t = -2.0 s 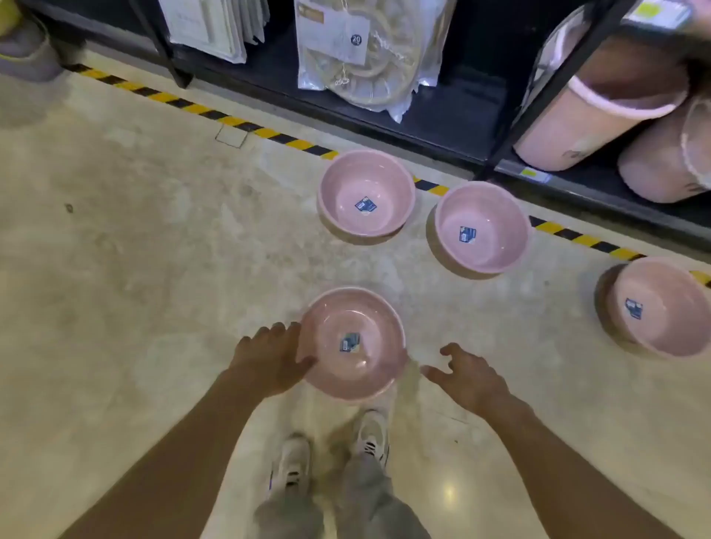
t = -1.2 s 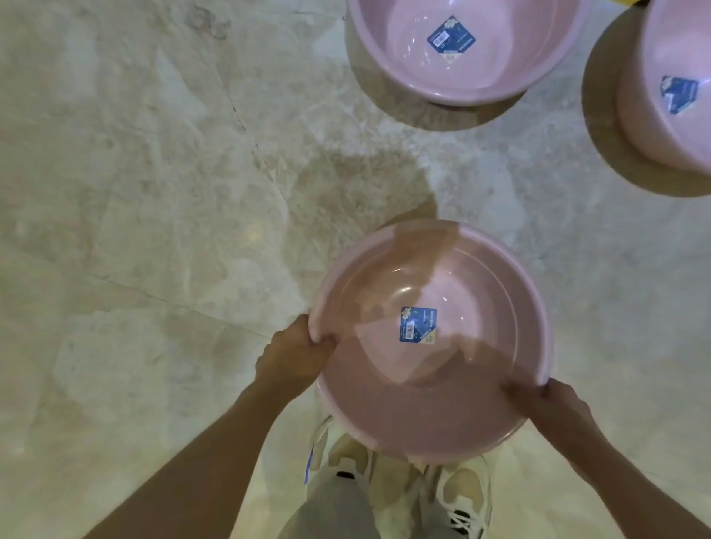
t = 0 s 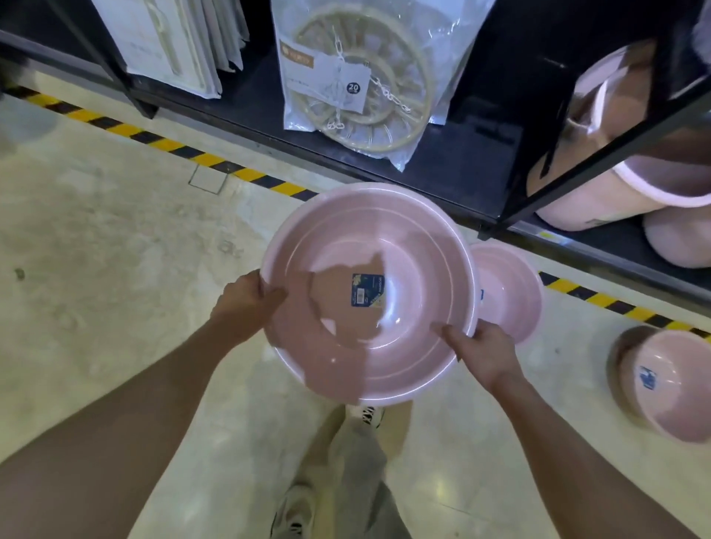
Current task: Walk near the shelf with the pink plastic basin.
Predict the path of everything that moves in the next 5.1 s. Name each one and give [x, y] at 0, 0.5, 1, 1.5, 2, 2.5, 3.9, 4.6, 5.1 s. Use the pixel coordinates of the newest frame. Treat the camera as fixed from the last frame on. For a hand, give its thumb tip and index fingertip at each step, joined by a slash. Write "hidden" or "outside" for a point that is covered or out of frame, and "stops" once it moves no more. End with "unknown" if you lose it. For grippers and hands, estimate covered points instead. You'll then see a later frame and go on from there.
pink plastic basin: [370, 293] [383, 246] [369, 240] [364, 255] [381, 248] [483, 255] [491, 297] [549, 311] outside
left hand: [286, 289]/[275, 292] [320, 245]/[308, 253] [321, 237]/[305, 244] [323, 256]/[308, 255] [336, 238]/[322, 240] [434, 226]/[426, 221] [467, 260]/[463, 251] [521, 265]/[509, 254] outside
right hand: [442, 324]/[452, 347] [438, 261]/[441, 274] [418, 257]/[422, 267] [405, 272]/[415, 276] [426, 273]/[438, 277] [521, 299]/[534, 318] [506, 352]/[512, 357] [565, 370]/[562, 380] outside

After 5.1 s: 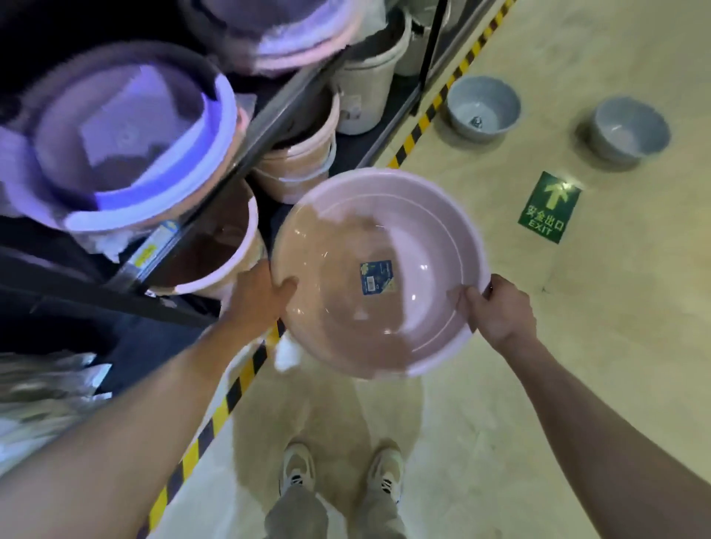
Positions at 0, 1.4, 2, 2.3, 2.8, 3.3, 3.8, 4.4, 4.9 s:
pink plastic basin: [380, 272] [438, 195] [417, 225] [416, 227] [414, 232] [448, 188] [528, 104] [499, 110] [440, 141]
left hand: [295, 277]/[276, 283] [394, 183]/[380, 188] [382, 215]/[371, 218] [379, 222]/[369, 220] [378, 219]/[369, 216] [403, 177]/[404, 172] [474, 81]/[472, 79] [458, 93]/[455, 94] [405, 142]/[406, 144]
right hand: [467, 287]/[479, 303] [487, 201]/[496, 206] [455, 228]/[462, 234] [455, 233]/[461, 236] [452, 233]/[456, 236] [496, 191]/[493, 191] [591, 105]/[585, 108] [548, 109]/[544, 114] [475, 127]/[472, 130]

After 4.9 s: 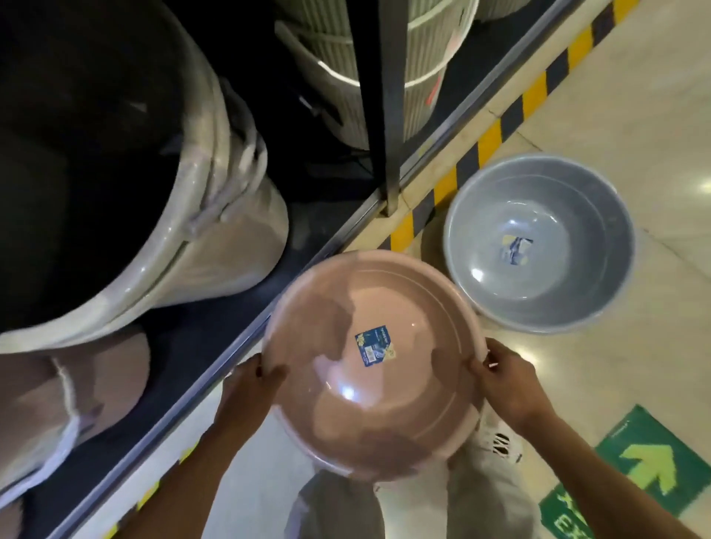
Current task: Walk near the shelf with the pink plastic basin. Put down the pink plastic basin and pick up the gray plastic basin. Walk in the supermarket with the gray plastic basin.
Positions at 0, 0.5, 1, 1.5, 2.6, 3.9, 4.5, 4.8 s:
pink plastic basin: [374, 365] [371, 358] [384, 341] [384, 341] [384, 341] hidden hidden hidden
gray plastic basin: [539, 243] [539, 243] [539, 243] [516, 247] outside outside outside outside
left hand: [287, 365]/[283, 378] [300, 368]/[295, 362] [329, 315]/[321, 305] [477, 228]/[446, 224] outside outside outside outside
right hand: [468, 354]/[466, 344] [451, 344]/[452, 343] [522, 335]/[526, 332] [606, 292]/[613, 307] outside outside outside outside

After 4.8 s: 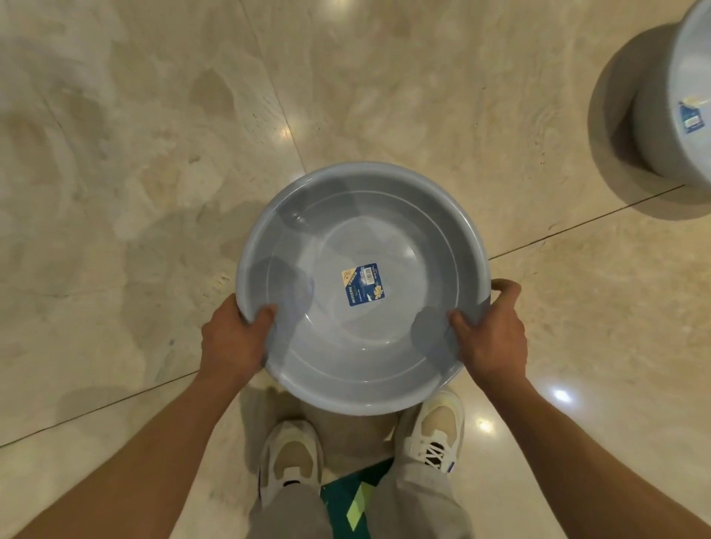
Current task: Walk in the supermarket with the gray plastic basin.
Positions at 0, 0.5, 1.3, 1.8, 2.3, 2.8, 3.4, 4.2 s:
gray plastic basin: [363, 288] [486, 211] outside outside outside outside outside outside
left hand: [270, 303]/[260, 304] [322, 194]/[308, 202] outside outside [688, 35]/[651, 32] outside outside outside
right hand: [449, 309]/[484, 284] [589, 269]/[626, 267] outside outside outside outside outside outside

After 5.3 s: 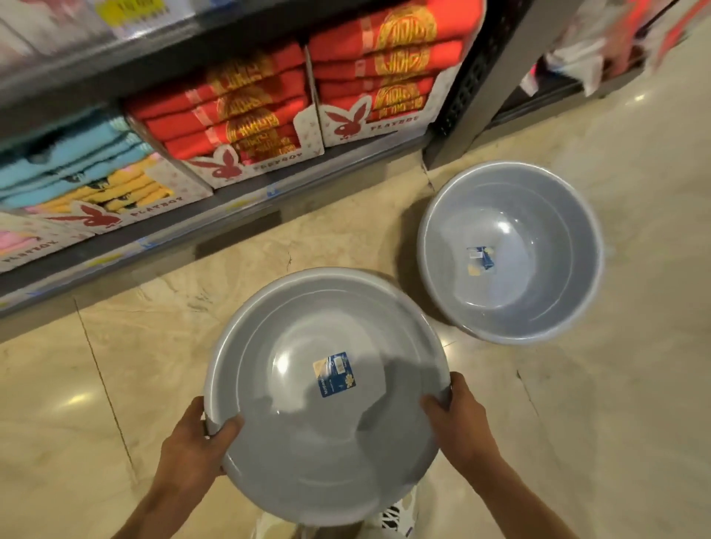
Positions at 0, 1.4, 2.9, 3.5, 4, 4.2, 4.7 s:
gray plastic basin: [327, 395] [519, 251] hidden hidden hidden hidden hidden
left hand: [243, 420]/[230, 410] [451, 215]/[444, 207] unknown
right hand: [428, 397]/[432, 389] [587, 301]/[598, 297] unknown

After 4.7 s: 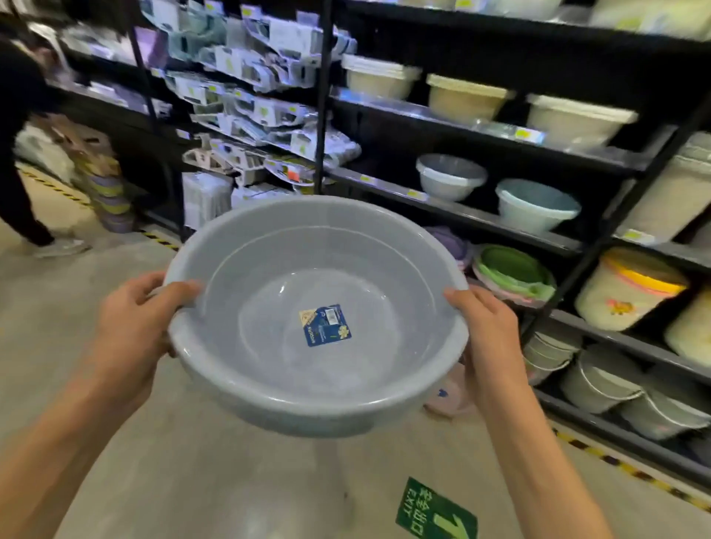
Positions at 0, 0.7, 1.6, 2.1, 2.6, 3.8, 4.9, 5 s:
gray plastic basin: [317, 313] [441, 263] [522, 236] [514, 253] [493, 313] [462, 365] [452, 379] [452, 381]
left hand: [199, 291]/[199, 296] [378, 218]/[382, 218] [479, 206]/[475, 207] [474, 234]/[474, 234] [459, 299]/[457, 295] [432, 359]/[429, 352] [422, 373]/[420, 368] [422, 374]/[419, 369]
right hand: [442, 297]/[437, 288] [531, 291]/[526, 280] [589, 255]/[585, 249] [562, 273]/[560, 260] [529, 332]/[530, 323] [487, 384]/[490, 378] [476, 398]/[477, 392] [475, 399]/[477, 395]

